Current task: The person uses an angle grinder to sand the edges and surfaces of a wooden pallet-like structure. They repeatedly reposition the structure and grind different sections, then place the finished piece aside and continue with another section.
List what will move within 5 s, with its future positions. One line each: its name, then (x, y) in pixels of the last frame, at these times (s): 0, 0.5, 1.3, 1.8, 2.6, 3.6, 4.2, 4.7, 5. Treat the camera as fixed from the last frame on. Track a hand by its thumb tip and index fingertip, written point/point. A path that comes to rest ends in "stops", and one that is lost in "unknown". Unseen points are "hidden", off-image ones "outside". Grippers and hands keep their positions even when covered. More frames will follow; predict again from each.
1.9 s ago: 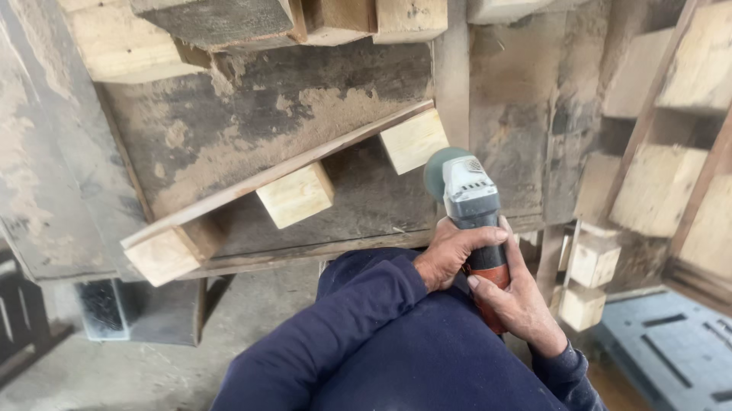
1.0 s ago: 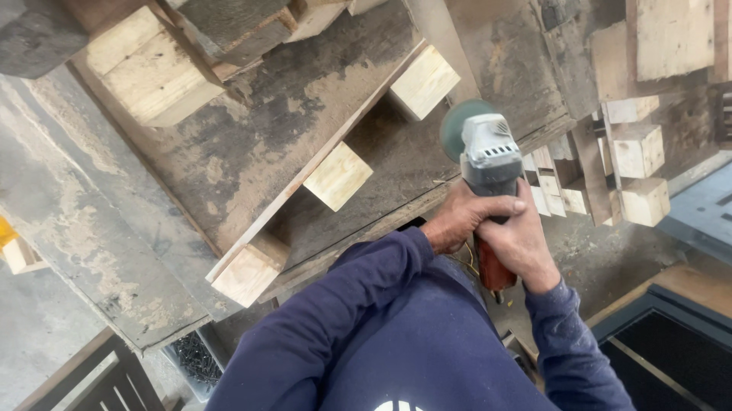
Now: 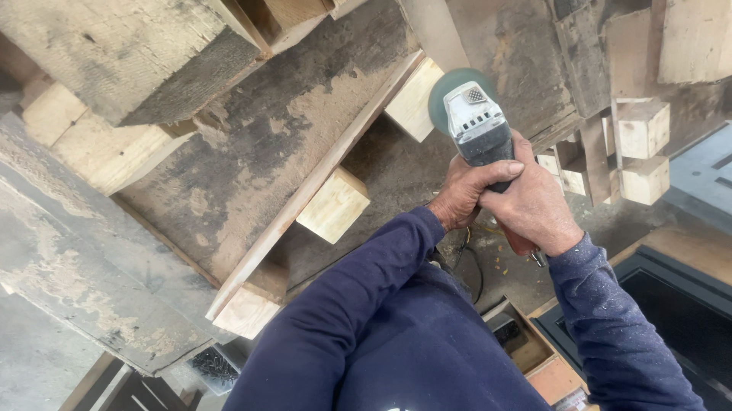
orange and black angle grinder: (489, 153) (502, 136) (568, 204) (576, 273) (560, 292) (562, 345) (560, 370) (558, 387) (568, 375)
wooden plank with three blocks: (327, 199) (327, 199) (327, 199) (327, 199) (330, 191) (377, 230) (409, 215) (409, 185) (421, 188)
left hand: (513, 168)/(512, 145) (524, 148)/(526, 127) (530, 302)/(545, 257) (560, 353)/(561, 319) (343, 210)/(311, 161) (388, 229)/(376, 177) (395, 223)/(426, 179) (390, 179)/(461, 162) (458, 343)/(513, 321)
right hand: (483, 191)/(510, 128) (495, 173)/(525, 109) (575, 209)/(546, 190) (589, 260)/(558, 242) (561, 307)/(545, 277) (564, 366)/(552, 325) (562, 386)/(554, 350) (560, 402)/(551, 366) (560, 387)/(551, 359)

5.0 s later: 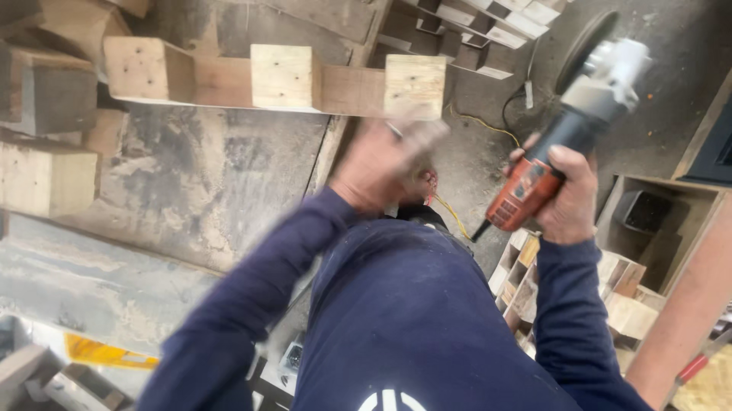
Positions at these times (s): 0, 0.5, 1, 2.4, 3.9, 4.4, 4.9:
orange and black angle grinder: (566, 137) (537, 140) (494, 171) (464, 187) (474, 163) (473, 152) (469, 157)
left hand: (427, 193)/(445, 124) (494, 229)/(518, 202) (418, 53)/(401, 40) (386, 45)/(390, 76) (383, 49)/(385, 76) stops
right hand: (558, 155)/(543, 139) (532, 142)/(510, 144) (491, 179)/(482, 166) (463, 196)/(452, 183) (476, 171)/(460, 160) (476, 154)/(461, 149) (468, 159)/(456, 155)

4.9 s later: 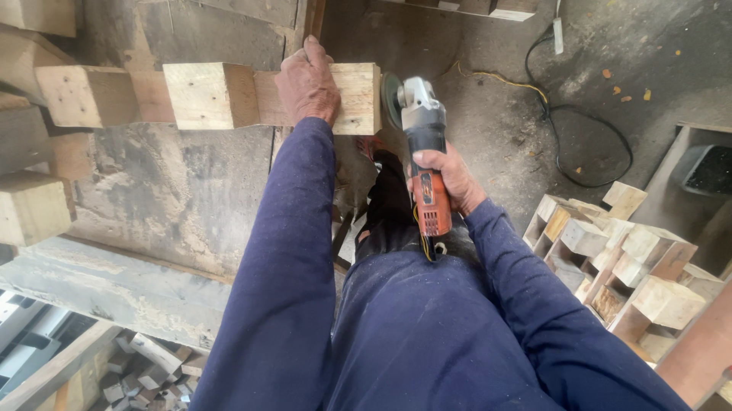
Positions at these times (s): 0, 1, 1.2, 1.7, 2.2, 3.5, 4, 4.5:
orange and black angle grinder: (426, 151) (422, 151) (420, 162) (420, 162) (420, 167) (413, 199) (404, 200) (409, 205)
left hand: (310, 37)/(328, 64) (310, 33)/(327, 60) (309, 38)/(326, 63) (311, 35)/(325, 60) (312, 30)/(323, 56) (327, 34)/(344, 53) (328, 37)/(339, 45) (316, 31)/(332, 50)
right hand: (419, 155)/(415, 147) (411, 156)/(415, 144) (415, 176)/(412, 155) (414, 173)/(413, 156) (412, 175)/(408, 168) (412, 208)/(398, 207) (401, 205)/(390, 201) (406, 209)/(393, 209)

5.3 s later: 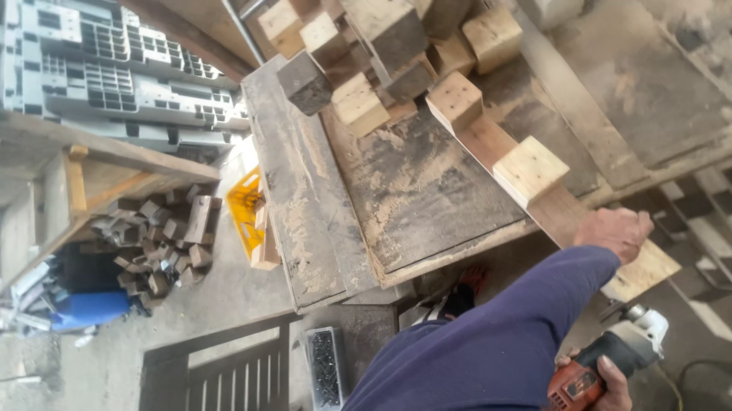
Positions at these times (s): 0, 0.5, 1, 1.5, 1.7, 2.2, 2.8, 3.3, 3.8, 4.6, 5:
orange and black angle grinder: (604, 358) (604, 360) (590, 363) (572, 339) (575, 340) (578, 338) (584, 350) (596, 356) (603, 353) (649, 341) (596, 359)
wooden plank with three blocks: (528, 174) (528, 172) (525, 171) (509, 141) (501, 136) (502, 128) (531, 162) (531, 160) (529, 160) (529, 160) (539, 164)
left hand: (638, 221)/(634, 222) (644, 215)/(632, 226) (624, 227)/(625, 225) (591, 200)/(591, 188) (582, 181)/(586, 175) (570, 176)/(575, 170) (636, 195)/(607, 214) (636, 193)/(613, 210) (630, 192)/(606, 210) (630, 193)/(610, 215) (634, 226)/(628, 193)
right hand: (606, 348)/(574, 345) (604, 350)/(584, 346) (589, 363)/(567, 355) (567, 338)/(561, 330) (570, 344)/(572, 328) (572, 334)/(571, 323) (583, 349)/(581, 333) (593, 354)/(589, 338) (605, 352)/(593, 339) (647, 343)/(632, 326) (593, 357)/(586, 344)

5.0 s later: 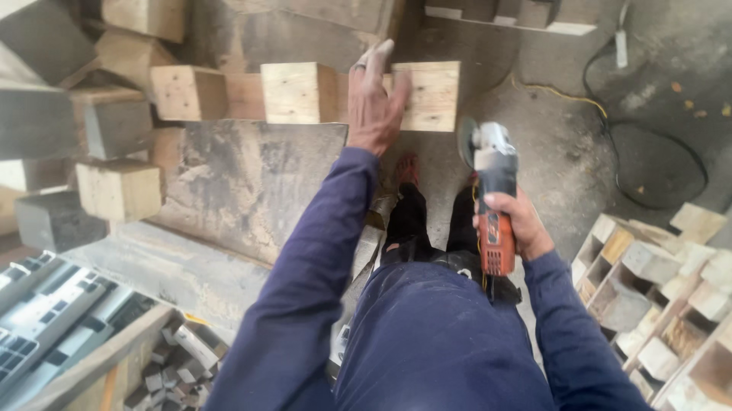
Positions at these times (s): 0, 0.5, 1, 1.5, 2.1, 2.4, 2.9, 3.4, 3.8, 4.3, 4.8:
orange and black angle grinder: (495, 192) (502, 197) (527, 182) (562, 180) (527, 183) (512, 189) (485, 202) (483, 200) (487, 197) (497, 193) (498, 187)
wooden plank with three blocks: (300, 94) (301, 98) (319, 130) (302, 114) (291, 79) (290, 88) (294, 98) (293, 99) (294, 97) stops
left hand: (413, 66)/(388, 39) (313, 126)/(330, 60) (349, 116)/(300, 92) (296, 82)/(265, 108) (422, 127)/(386, 16) (403, 129)/(418, 48) (414, 43)/(407, 77) (410, 46)/(404, 83) (410, 47)/(407, 78) (409, 50)/(404, 85) (405, 50)/(401, 85)
right hand: (489, 196)/(483, 184) (500, 199)/(491, 197) (525, 186)/(510, 193) (560, 184)/(548, 187) (522, 186)/(515, 172) (503, 196)/(500, 174) (479, 211)/(474, 188) (477, 208)/(469, 197) (482, 203)/(474, 190) (490, 201)/(484, 183) (493, 196)/(486, 177)

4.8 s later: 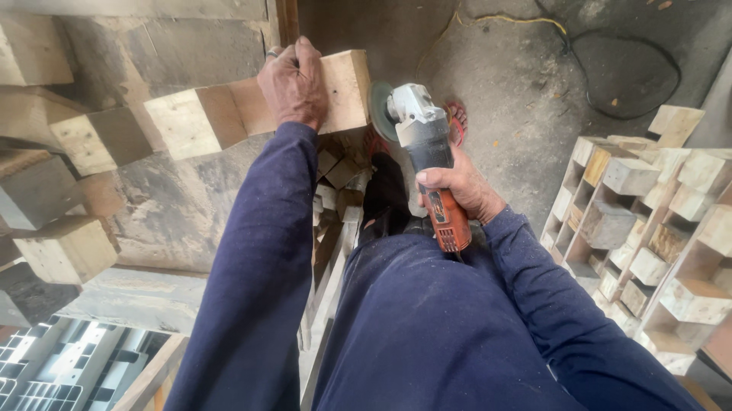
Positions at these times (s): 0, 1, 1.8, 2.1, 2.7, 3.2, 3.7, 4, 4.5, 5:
orange and black angle grinder: (430, 163) (427, 132) (427, 134) (428, 134) (434, 161) (433, 148) (435, 147) (431, 127) (433, 171) (429, 171)
left hand: (300, 37)/(311, 74) (300, 39)/(314, 63) (299, 40)/(314, 64) (298, 42)/(315, 67) (298, 40)/(314, 61) stops
right hand: (424, 176)/(419, 153) (418, 145)/(416, 123) (419, 146)/(415, 127) (419, 149)/(415, 129) (429, 167)/(423, 158) (429, 152)/(421, 149) (430, 148)/(422, 143) (429, 134)/(420, 128) (430, 181)/(421, 160) (422, 187)/(417, 163)

